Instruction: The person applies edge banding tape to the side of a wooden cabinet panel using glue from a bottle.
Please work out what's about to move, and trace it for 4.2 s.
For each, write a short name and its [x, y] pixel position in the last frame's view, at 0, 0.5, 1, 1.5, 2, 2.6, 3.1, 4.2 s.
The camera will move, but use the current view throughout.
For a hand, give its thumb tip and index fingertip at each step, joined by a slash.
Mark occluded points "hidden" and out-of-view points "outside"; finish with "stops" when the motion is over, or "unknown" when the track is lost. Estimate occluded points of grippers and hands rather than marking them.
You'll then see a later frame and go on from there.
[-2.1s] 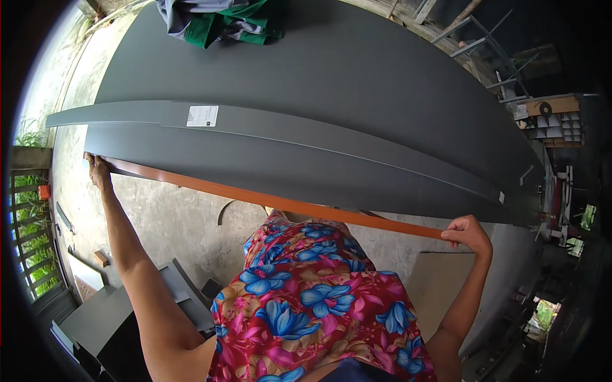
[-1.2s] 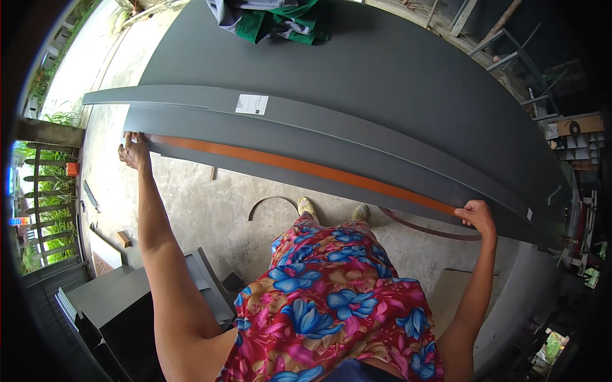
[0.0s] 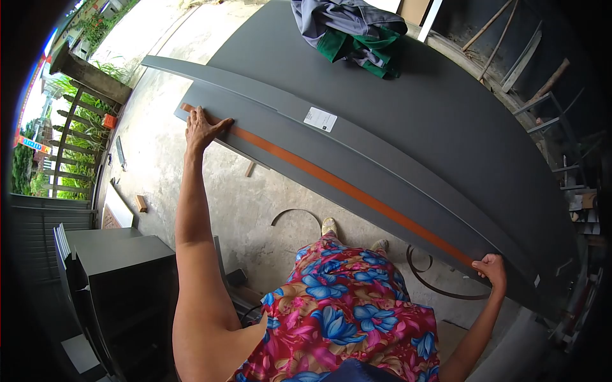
long orange-brown edge banding strip: [339, 185] [343, 181] [350, 171] [421, 221] [455, 245] [407, 209] [430, 217] [424, 213]
left hand: [232, 122]/[199, 107] [236, 117]/[206, 104] [243, 109]/[213, 99] [248, 106]/[226, 92] [304, 96]/[273, 71] [447, 254]/[466, 244] [450, 248]/[456, 232] [454, 264]/[459, 243]

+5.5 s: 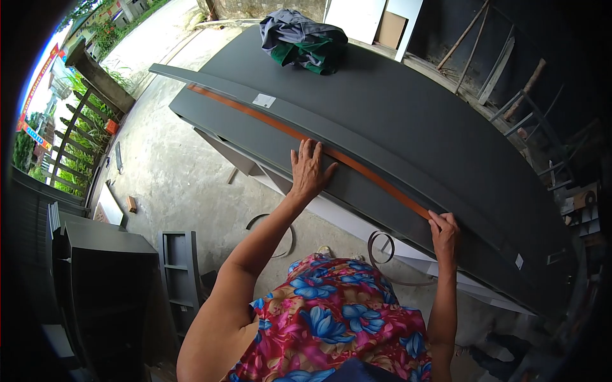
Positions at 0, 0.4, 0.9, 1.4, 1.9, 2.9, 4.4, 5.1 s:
long orange-brown edge banding strip: [349, 162] [360, 163] [389, 188] [409, 197] [418, 199] [443, 219] [469, 237] [453, 230]
left hand: [334, 166]/[319, 143] [333, 166]/[323, 144] [374, 199]/[369, 172] [393, 201]/[377, 174] [408, 203]/[375, 172] unknown
right hand: [432, 222]/[434, 212] [432, 220]/[434, 211] [434, 221]/[436, 212] [445, 218]/[448, 211] [446, 217]/[451, 212] [500, 299]/[496, 303] [510, 273]/[517, 272] [511, 271]/[521, 263]

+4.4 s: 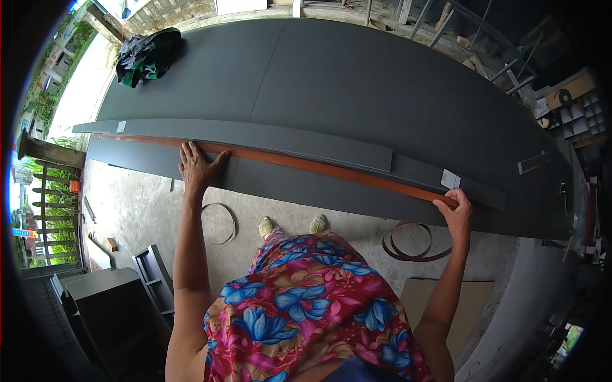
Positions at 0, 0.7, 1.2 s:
right hand: [437, 201]/[450, 197] [438, 198]/[454, 182] [437, 199]/[455, 178]

